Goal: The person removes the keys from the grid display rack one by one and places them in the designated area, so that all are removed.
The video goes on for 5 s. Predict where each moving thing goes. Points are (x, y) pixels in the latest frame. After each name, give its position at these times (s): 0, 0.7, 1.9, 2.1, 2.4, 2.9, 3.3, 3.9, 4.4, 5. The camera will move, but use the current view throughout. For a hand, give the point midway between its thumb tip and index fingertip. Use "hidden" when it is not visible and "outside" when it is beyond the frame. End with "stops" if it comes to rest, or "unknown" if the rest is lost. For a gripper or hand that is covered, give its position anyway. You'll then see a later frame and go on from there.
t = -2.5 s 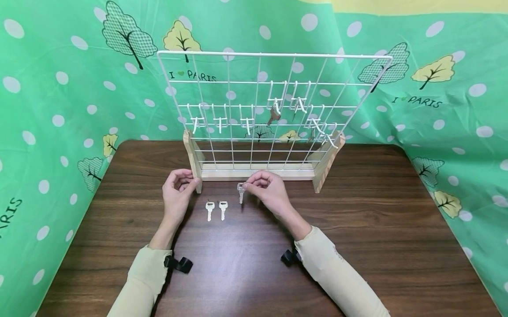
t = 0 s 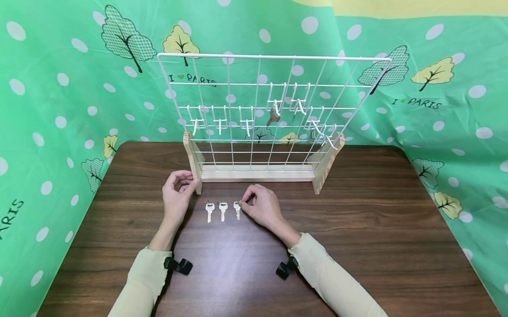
right hand: (250, 204) (250, 203) (251, 194) (252, 189) (256, 181) (270, 162) (280, 149) (289, 128) (283, 118) (281, 114)

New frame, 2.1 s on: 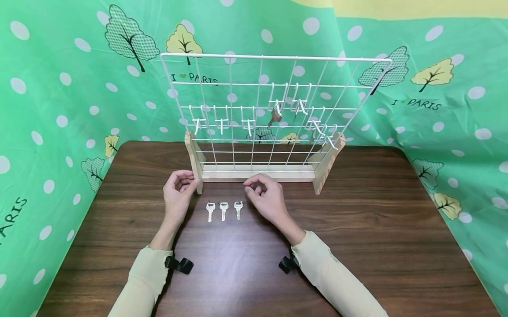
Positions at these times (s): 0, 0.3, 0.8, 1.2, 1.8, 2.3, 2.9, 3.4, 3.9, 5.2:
silver key with ring: (275, 116) (275, 116) (275, 116) (275, 116) (275, 116) (275, 116) (275, 116) (277, 119) (279, 120) (273, 147)
right hand: (253, 188) (257, 180) (271, 161) (281, 149) (290, 128) (285, 118) (282, 114) (285, 116) (288, 118) (286, 139)

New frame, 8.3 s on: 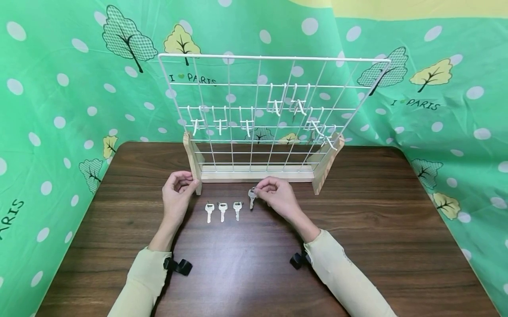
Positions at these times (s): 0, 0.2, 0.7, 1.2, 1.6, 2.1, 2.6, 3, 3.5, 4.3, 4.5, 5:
silver key with ring: (252, 197) (252, 200) (252, 205) stops
right hand: (263, 192) (263, 196) (264, 200) (262, 202) (261, 201) (262, 201) (262, 199) (262, 199) (263, 197) (273, 177) (279, 171) (300, 150)

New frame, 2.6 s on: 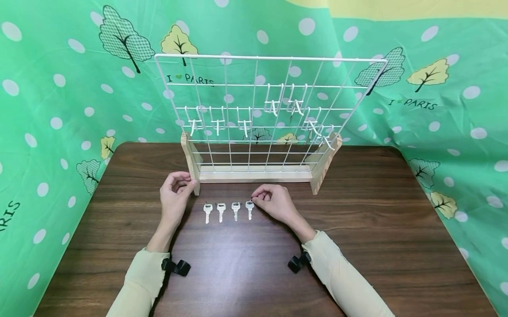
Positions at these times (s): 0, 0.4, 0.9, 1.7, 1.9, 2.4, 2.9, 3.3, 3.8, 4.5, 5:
right hand: (261, 199) (261, 199) (261, 197) (271, 177) (277, 171) (298, 150) (313, 126) (316, 114) (311, 108) (309, 106) (312, 111)

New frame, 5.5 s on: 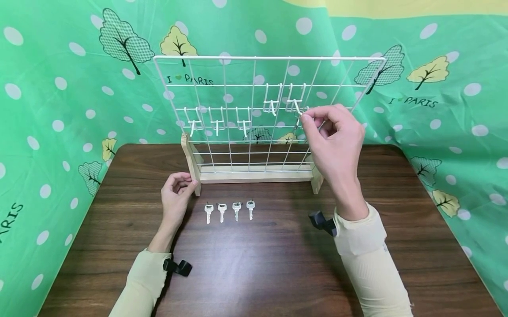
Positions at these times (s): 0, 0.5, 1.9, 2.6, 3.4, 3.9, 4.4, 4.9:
silver key with ring: (297, 124) (300, 127) (278, 168) (280, 185) (274, 196) (271, 201) (266, 206) (264, 207)
right hand: (313, 116) (316, 118) (294, 161) (292, 177) (286, 190) (282, 195) (277, 200) (276, 201)

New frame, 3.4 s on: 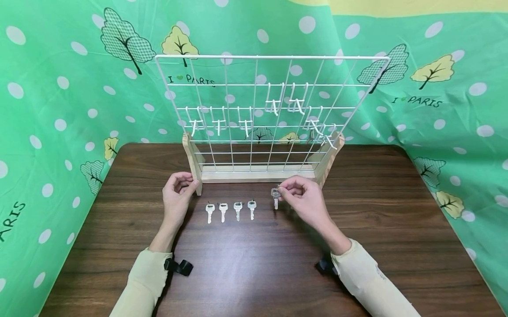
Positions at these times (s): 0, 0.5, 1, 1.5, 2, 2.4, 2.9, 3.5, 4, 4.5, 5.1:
silver key with ring: (275, 196) (272, 201) (267, 206) stops
right hand: (287, 190) (284, 195) (279, 201) (277, 201) (276, 202) (276, 203) (276, 204) (276, 204) (277, 200) (279, 194) (288, 185)

